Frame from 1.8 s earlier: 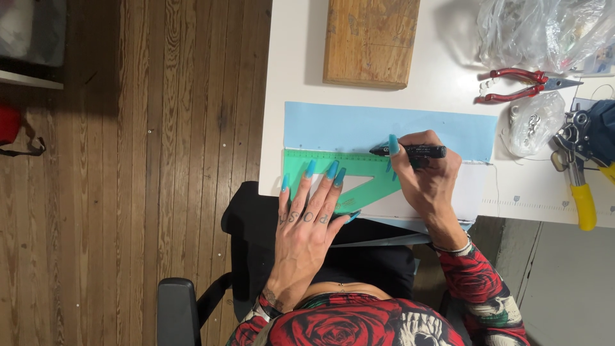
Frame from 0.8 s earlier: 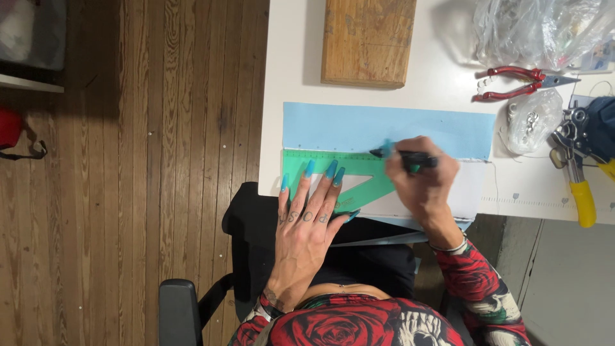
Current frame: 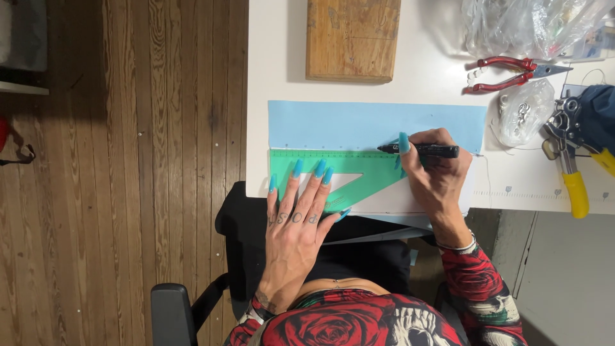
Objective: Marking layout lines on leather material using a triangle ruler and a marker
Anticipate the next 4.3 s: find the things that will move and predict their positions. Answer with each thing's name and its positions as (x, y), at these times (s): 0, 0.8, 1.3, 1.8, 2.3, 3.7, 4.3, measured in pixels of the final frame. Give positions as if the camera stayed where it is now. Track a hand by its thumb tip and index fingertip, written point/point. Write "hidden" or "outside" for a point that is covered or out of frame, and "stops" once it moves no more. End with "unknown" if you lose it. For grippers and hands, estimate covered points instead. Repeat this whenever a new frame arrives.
black marker: (419, 150) (415, 149) (448, 147) (439, 150) (438, 149) (457, 154) (451, 157)
right hand: (404, 141)/(412, 149) (400, 142)/(408, 149) (435, 134)/(438, 148) (425, 137)/(431, 149) (422, 138)/(428, 150) (445, 139)/(448, 153) (438, 146)/(442, 152)

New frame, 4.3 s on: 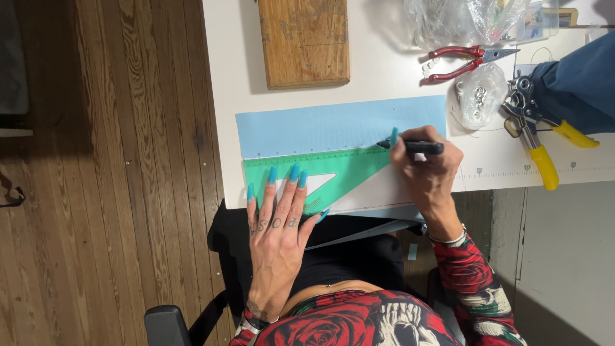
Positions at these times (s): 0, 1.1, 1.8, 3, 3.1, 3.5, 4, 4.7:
green triangle ruler: (302, 183) (307, 180) (307, 180) (309, 182) (309, 181) (352, 190) (438, 184) (423, 176)
black marker: (411, 146) (440, 141) (439, 141) (488, 130) (499, 128) (484, 191) (512, 177) (464, 170)
blue, white and black leather piece: (346, 181) (346, 181) (346, 181) (346, 181) (346, 181) (346, 181) (346, 181) (319, 188)
left hand: (319, 216)/(302, 185) (321, 214)/(307, 183) (322, 214)/(307, 184) (322, 216)/(310, 185) (323, 214)/(310, 185) (366, 222)/(358, 196) (413, 212)/(419, 181) (325, 205)/(336, 175)
right hand: (398, 137)/(403, 143) (424, 131)/(428, 138) (423, 132)/(427, 140) (482, 114)/(476, 126) (502, 116)/(494, 117) (463, 197)/(474, 179) (473, 187)/(505, 157) (422, 188)/(452, 154)

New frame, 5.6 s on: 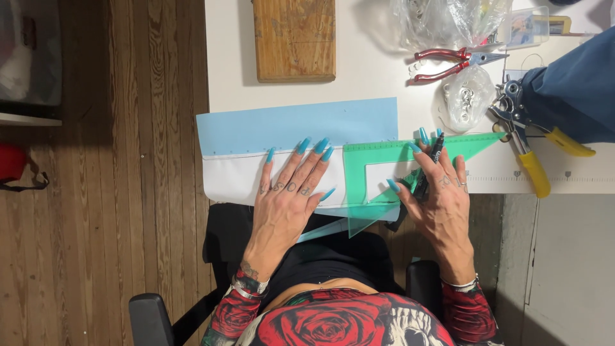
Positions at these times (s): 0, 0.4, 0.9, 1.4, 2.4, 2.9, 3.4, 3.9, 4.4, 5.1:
black marker: (430, 165) (431, 167) (432, 167) (431, 166) (431, 167) (433, 166) (432, 167) (464, 146) (401, 135) (396, 149)
left hand: (327, 191)/(330, 156) (329, 192)/(331, 155) (340, 204)/(347, 173) (364, 216)/(363, 176) stops
right hand: (395, 186)/(416, 153) (395, 187)/(416, 155) (396, 188)/(418, 156) (394, 189)/(417, 155) (394, 187)/(417, 154) (395, 191)/(418, 154) (395, 191)/(417, 156) (475, 140)/(457, 126) (389, 126)/(389, 133) (383, 142)/(384, 143)

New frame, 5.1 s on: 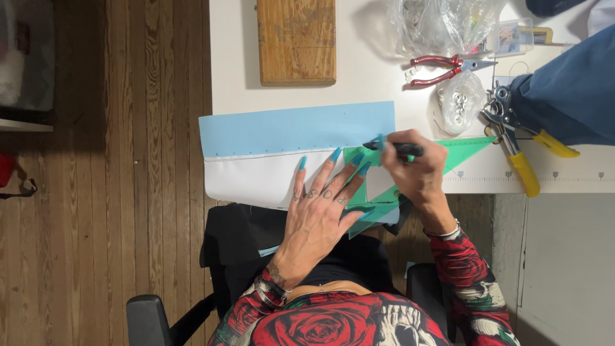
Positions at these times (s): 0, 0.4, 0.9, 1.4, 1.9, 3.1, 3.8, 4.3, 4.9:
black marker: (395, 148) (440, 128) (419, 138) (419, 138) (419, 138) (414, 140) (474, 143) (439, 153) (421, 173)
left hand: (365, 210)/(364, 171) (364, 209)/(364, 170) (363, 207)/(365, 168) (363, 209)/(364, 169) (363, 208)/(365, 169) (365, 209)/(366, 169) (363, 210)/(367, 172) (364, 209)/(364, 170) (283, 177)/(277, 144)
right hand: (383, 142)/(384, 142) (440, 120)/(440, 121) (410, 128)/(415, 132) (409, 129)/(413, 133) (410, 130)/(414, 133) (406, 134)/(409, 137) (475, 144)/(474, 132) (432, 147)/(435, 124) (390, 235)/(405, 172)

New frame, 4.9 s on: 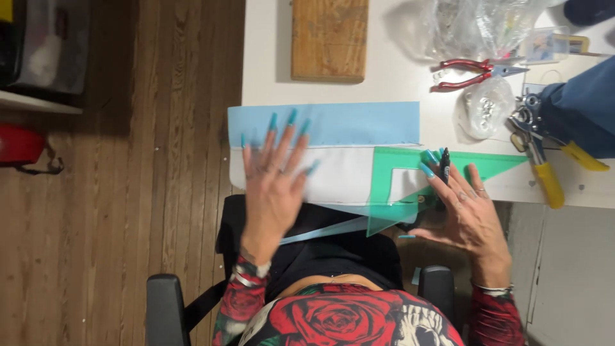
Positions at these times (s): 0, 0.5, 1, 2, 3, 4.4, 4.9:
green triangle ruler: (421, 179) (456, 210) (406, 243) (529, 109) (441, 130) outside (372, 241)
black marker: (445, 175) (484, 208) (424, 239) (588, 162) hidden hidden (391, 235)
blue, white and black leather piece: (324, 175) (336, 168) (344, 154) (344, 158) (343, 156) hidden (332, 178)
left hand: (308, 168)/(305, 136) (292, 160)/(305, 132) (309, 146)/(317, 119) (284, 163)/(291, 133) (263, 200)/(232, 227) unknown
right hand: (407, 234)/(428, 173) (468, 216)/(466, 207) (427, 256)/(406, 243) (530, 135)/(569, 126) (466, 169)/(470, 155) outside (389, 244)/(377, 246)

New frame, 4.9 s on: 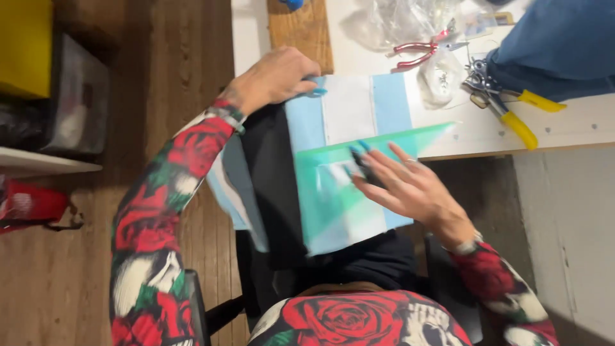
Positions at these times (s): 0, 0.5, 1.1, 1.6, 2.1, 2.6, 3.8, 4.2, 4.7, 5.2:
green triangle ruler: (351, 178) (330, 136) (319, 127) stops
black marker: (365, 168) (352, 126) (367, 124) (391, 131) (391, 126) (389, 127) (325, 89) (326, 90) (374, 80) (387, 123)
blue, white and black leather piece: (322, 163) (320, 158) (310, 177) stops
left hand: (315, 83)/(308, 81) (264, 144)/(269, 118) (312, 150)/(310, 119) (330, 149)/(316, 118) (330, 145)/(315, 116) (330, 147)/(314, 117) stops
right hand: (367, 179)/(355, 178) (351, 141)/(336, 137) (346, 160)/(352, 129) (366, 160)/(375, 124) (365, 158)/(375, 121) (363, 157)/(373, 120) (313, 88)/(318, 89) (318, 91)/(319, 91) (361, 87)/(358, 81) (376, 137)/(371, 116)

